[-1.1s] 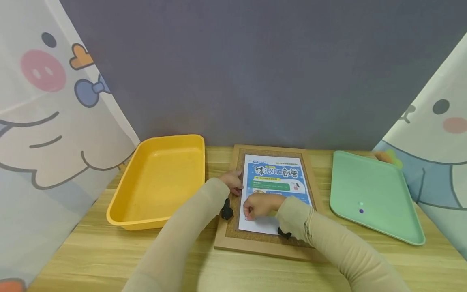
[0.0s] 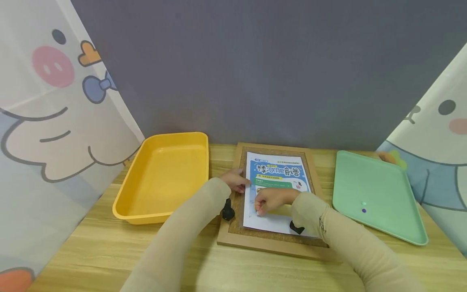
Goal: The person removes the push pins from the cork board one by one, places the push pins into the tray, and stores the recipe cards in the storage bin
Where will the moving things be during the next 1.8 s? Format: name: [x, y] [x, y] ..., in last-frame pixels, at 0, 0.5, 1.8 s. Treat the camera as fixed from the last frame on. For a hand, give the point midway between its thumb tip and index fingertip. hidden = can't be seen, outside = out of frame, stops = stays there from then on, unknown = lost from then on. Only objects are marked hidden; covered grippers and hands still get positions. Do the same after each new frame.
small pale push pin: [258, 213] [276, 208] hidden
right hand: [260, 218] [278, 212] unknown

